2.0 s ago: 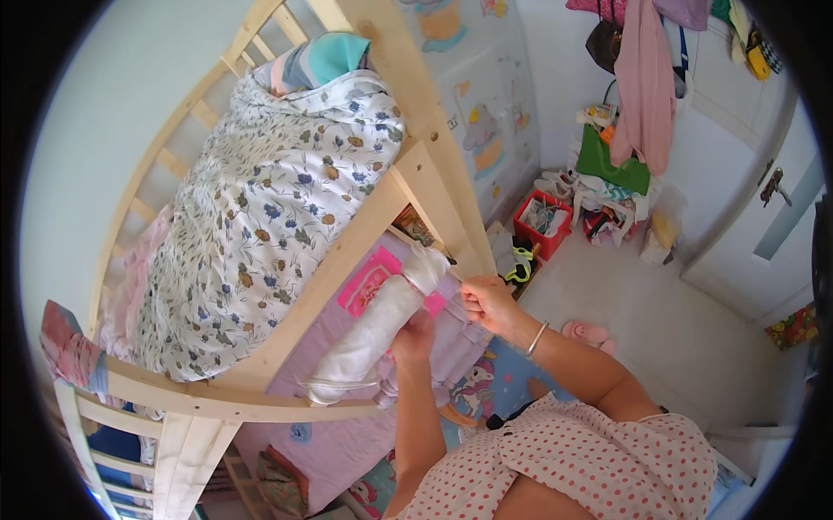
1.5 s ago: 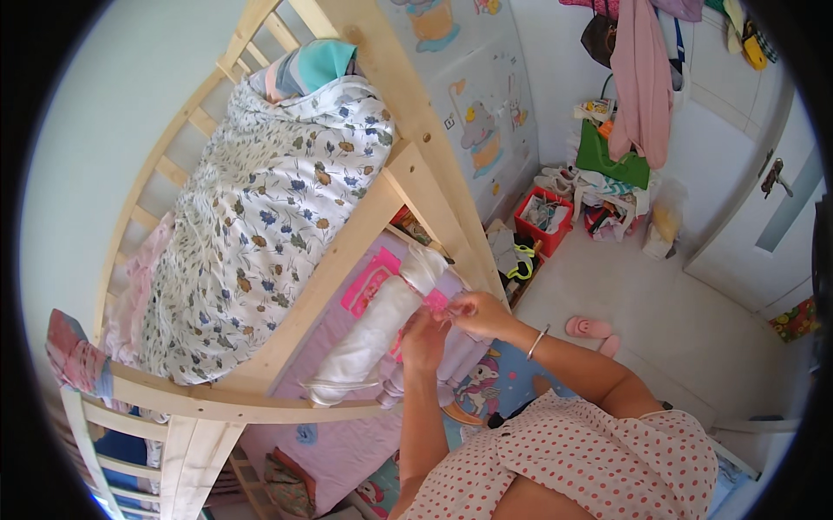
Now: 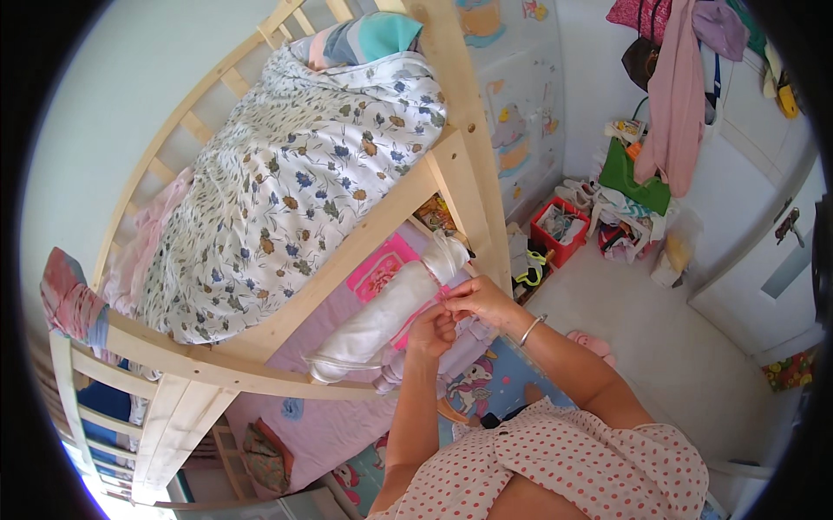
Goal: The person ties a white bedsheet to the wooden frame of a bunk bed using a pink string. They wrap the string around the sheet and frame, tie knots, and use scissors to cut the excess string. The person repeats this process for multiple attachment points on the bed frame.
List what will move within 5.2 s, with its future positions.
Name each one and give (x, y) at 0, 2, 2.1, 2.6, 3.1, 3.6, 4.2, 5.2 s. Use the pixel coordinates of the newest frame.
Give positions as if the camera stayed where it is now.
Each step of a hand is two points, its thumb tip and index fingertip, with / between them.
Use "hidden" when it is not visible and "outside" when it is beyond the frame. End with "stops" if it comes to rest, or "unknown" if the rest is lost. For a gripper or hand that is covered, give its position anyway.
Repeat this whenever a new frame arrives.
black-handled scissors: hidden outside outside (570, 411) (514, 336) (470, 307) hidden hidden
pink string: (437, 283) (409, 267) (415, 266) (438, 281) (434, 277) stops
left hand: (444, 305)/(441, 310) (411, 276)/(422, 280) (409, 280)/(426, 280) (435, 290)/(442, 275) (447, 295)/(450, 296) (450, 295)/(451, 298) (491, 374)/(495, 377) (516, 454)/(521, 441)
right hand: (447, 302)/(445, 303) outside outside (563, 432)/(585, 428) (529, 364)/(561, 350) (487, 318)/(510, 300) (591, 507)/(590, 509) (537, 415)/(523, 417)

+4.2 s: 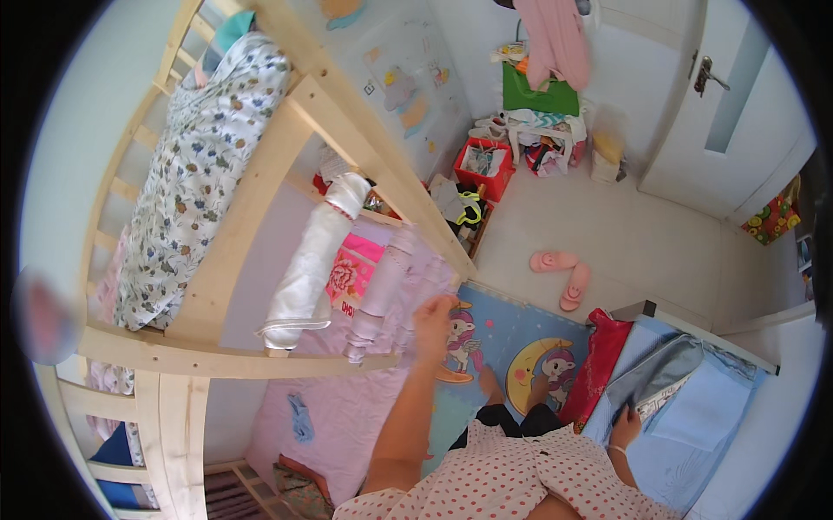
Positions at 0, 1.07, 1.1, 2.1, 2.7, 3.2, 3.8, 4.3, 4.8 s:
white bedsheet: (311, 263) (311, 263) (311, 263) (317, 256) (311, 258) (306, 263) (309, 257) (321, 257) (328, 259)
left hand: (446, 297)/(451, 299) (505, 366)/(503, 350) (494, 362)/(491, 347) (290, 327)/(295, 306) (311, 343)/(298, 334) (307, 326)/(294, 320) (280, 319)/(264, 303) (300, 317)/(281, 300) (305, 321)/(280, 298)
right hand: (624, 405)/(625, 408) (514, 324)/(502, 333) (518, 315)/(509, 322) (270, 316)/(272, 305) (265, 302)/(275, 298) (271, 329)/(275, 326) (305, 350)/(298, 345) (388, 313)/(388, 311) (325, 319)/(328, 316)

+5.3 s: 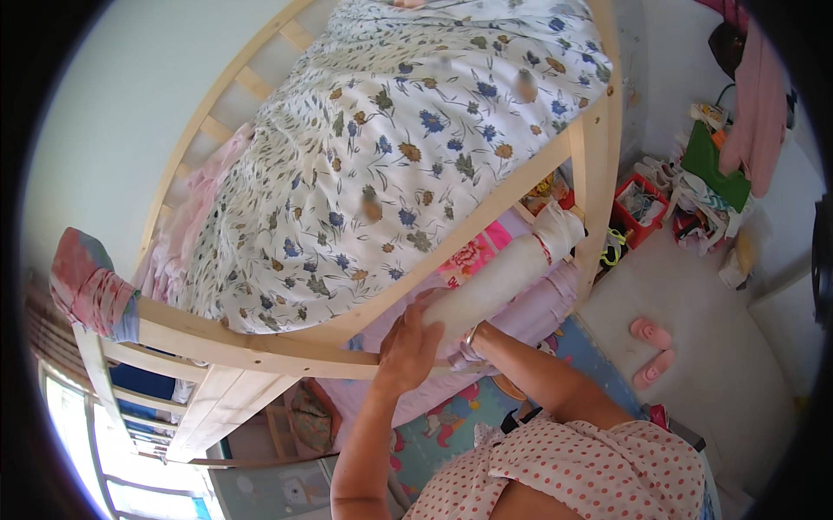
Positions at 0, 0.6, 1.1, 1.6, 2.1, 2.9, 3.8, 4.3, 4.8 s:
pink string: hidden hidden hidden (430, 301) (457, 301) (417, 353) (434, 318) (436, 314) (428, 303)
white bedsheet: (497, 282) (494, 287) (489, 284) (505, 265) (492, 277) (485, 276) (503, 266) (504, 269) (474, 296)
left hand: (439, 329)/(428, 305) (436, 330)/(425, 300) (433, 331)/(420, 321) (429, 323)/(421, 312) (434, 341)/(424, 313) (431, 337)/(424, 305) (450, 329)/(425, 310) (441, 335)/(414, 305) (449, 333)/(420, 305)
right hand: (434, 307)/(419, 302) (411, 311)/(397, 309) (437, 319)/(428, 314) (456, 322)/(438, 307) (459, 349)/(455, 340) (425, 347)/(436, 359) (416, 310)/(408, 313) (410, 289)/(402, 286) (391, 267)/(381, 264)

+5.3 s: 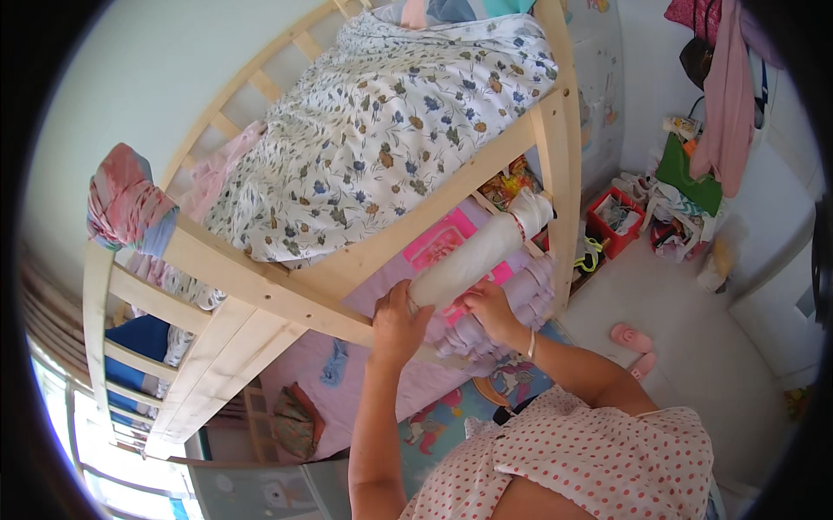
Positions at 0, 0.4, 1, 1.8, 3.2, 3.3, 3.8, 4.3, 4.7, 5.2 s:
pink string: (416, 302) (411, 308) (425, 322) (419, 330) (414, 293) (411, 298) (414, 302) (416, 308) (412, 302) (412, 301)
white bedsheet: (471, 259) (469, 263) (468, 263) (469, 263) (458, 274) (480, 248) (468, 262) (467, 263) (468, 260) (473, 257)
left hand: (429, 310)/(409, 284) (426, 313)/(406, 287) (422, 316)/(406, 284) (422, 313)/(410, 286) (426, 310)/(411, 285) (422, 315)/(407, 292) (424, 312)/(408, 291) (424, 312)/(409, 290) (423, 312)/(405, 292) (424, 313)/(412, 309)
right hand: (462, 296)/(455, 288) (426, 284)/(409, 284) (483, 359)/(483, 360) (456, 389)/(461, 386) (398, 251)/(390, 243) (413, 257)/(407, 252) (433, 304)/(427, 298) (445, 336)/(443, 334) (422, 314)/(425, 319) (409, 292)/(415, 301)

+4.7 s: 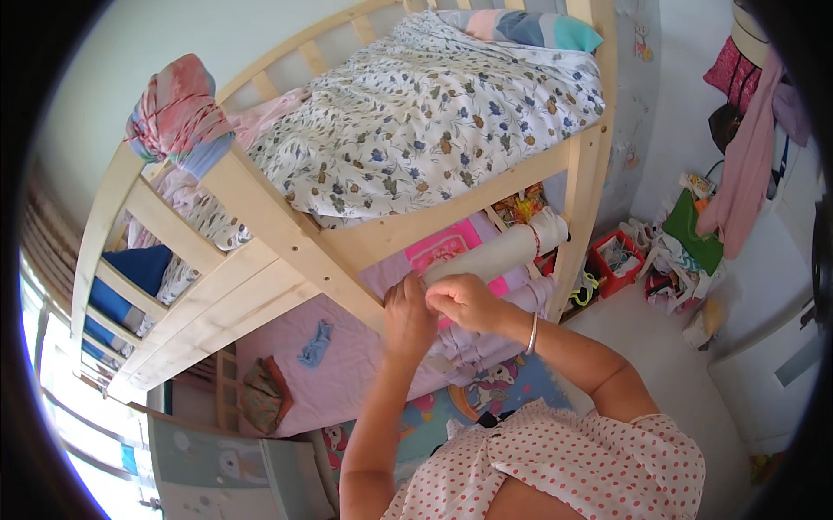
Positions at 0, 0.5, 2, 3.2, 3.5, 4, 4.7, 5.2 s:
pink string: (426, 289) (425, 288) (428, 295) (421, 297) (431, 294) (430, 310) (450, 288) (450, 291)
white bedsheet: (487, 260) (494, 257) (475, 276) stops
left hand: (432, 301)/(421, 278) (433, 302)/(424, 296) (408, 312)/(412, 319) (438, 344)/(446, 353) (472, 339)/(467, 343) (459, 315)/(461, 313) (446, 287)/(445, 283) (433, 270)/(435, 266)
right hand: (435, 301)/(435, 307) (426, 278)/(429, 288) (467, 311)/(472, 326) (463, 342)/(467, 347) (458, 355)/(463, 360) (407, 291)/(423, 298) (407, 255)/(413, 261) (423, 257)/(422, 263)

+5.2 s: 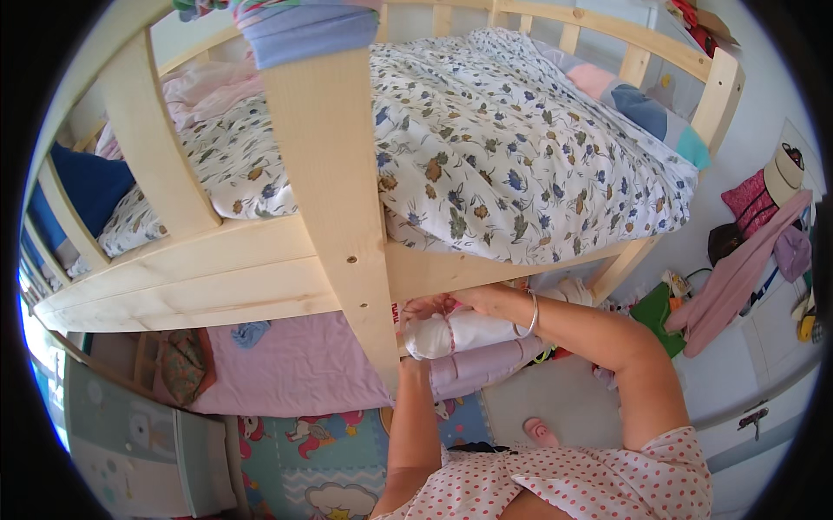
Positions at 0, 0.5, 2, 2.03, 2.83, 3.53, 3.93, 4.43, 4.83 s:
left hand: (436, 304)/(439, 301) (431, 312)/(433, 308) (424, 300)/(426, 295) (426, 299)/(429, 293) (425, 291)/(425, 289) (436, 298)/(433, 299) (430, 290)/(428, 290) (422, 291)/(429, 293) (431, 303)/(436, 308)
right hand: (432, 288)/(429, 295) (447, 297)/(448, 300) (441, 306)/(434, 313) (441, 306)/(434, 313) (449, 298)/(443, 292) (450, 292)/(449, 301) (451, 286)/(449, 298) (455, 300)/(454, 297) (480, 319)/(473, 326)

